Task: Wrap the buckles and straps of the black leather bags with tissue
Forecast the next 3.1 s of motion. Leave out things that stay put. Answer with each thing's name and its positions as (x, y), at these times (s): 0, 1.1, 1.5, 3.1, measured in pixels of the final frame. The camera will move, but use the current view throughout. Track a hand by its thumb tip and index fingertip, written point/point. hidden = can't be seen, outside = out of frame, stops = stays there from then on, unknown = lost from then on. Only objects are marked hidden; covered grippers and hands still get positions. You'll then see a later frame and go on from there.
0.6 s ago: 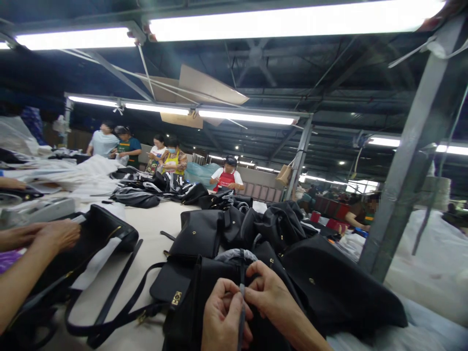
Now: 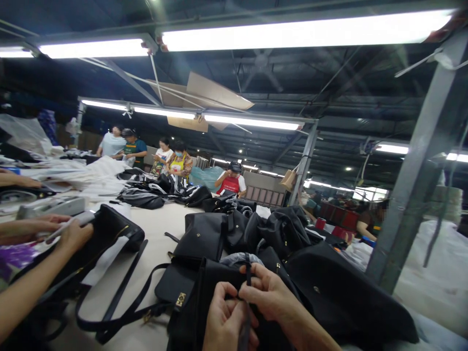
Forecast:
black leather backpack: (230, 310) (230, 310) (249, 310) (259, 302)
white tissue sleeve: (245, 327) (250, 310) (245, 307) hidden
left hand: (246, 291)/(235, 296) (237, 298)/(250, 324) (213, 295)/(227, 340) (225, 299)/(219, 304)
right hand: (240, 280)/(238, 275) (238, 257)/(232, 241) (233, 217)/(223, 236) (228, 321)/(212, 279)

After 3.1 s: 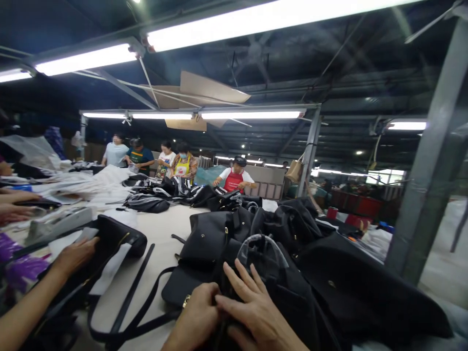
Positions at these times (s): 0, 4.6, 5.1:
black leather backpack: (267, 304) (256, 310) (256, 310)
right hand: (235, 327)/(215, 284) (371, 329)/(374, 319) (381, 318)/(386, 320)

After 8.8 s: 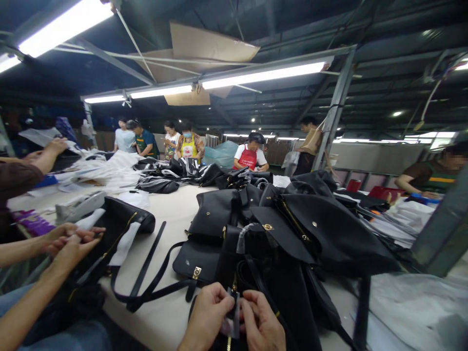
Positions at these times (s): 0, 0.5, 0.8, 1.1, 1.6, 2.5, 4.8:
left hand: (234, 300)/(228, 306) (230, 299)/(227, 307) (227, 296)/(227, 307) (227, 300)/(232, 313) (230, 305)/(235, 319) (237, 294)/(236, 306) unknown
right hand: (242, 298)/(240, 297) (236, 293)/(238, 298) (234, 293)/(237, 296) (231, 293)/(237, 299) (232, 286)/(237, 292) (233, 297)/(236, 294) outside

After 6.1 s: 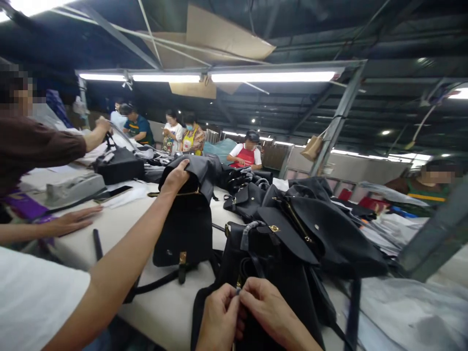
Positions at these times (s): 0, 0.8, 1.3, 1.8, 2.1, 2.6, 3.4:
small white tissue sleeve: (238, 297) (240, 296) (239, 296) (238, 298) (244, 311) (248, 313) (238, 321)
left hand: (244, 296)/(243, 309) (244, 292)/(242, 295) (246, 290)/(239, 291) (245, 293)/(242, 296) (228, 286)/(231, 294) (231, 278)/(241, 305) (241, 299)/(242, 304)

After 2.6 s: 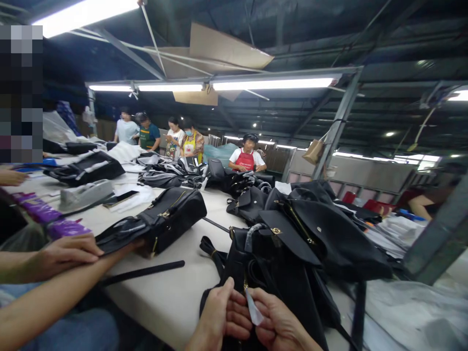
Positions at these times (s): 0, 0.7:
small white tissue sleeve: (254, 309) (244, 317)
left hand: (237, 276)/(247, 303) (246, 297)/(248, 302)

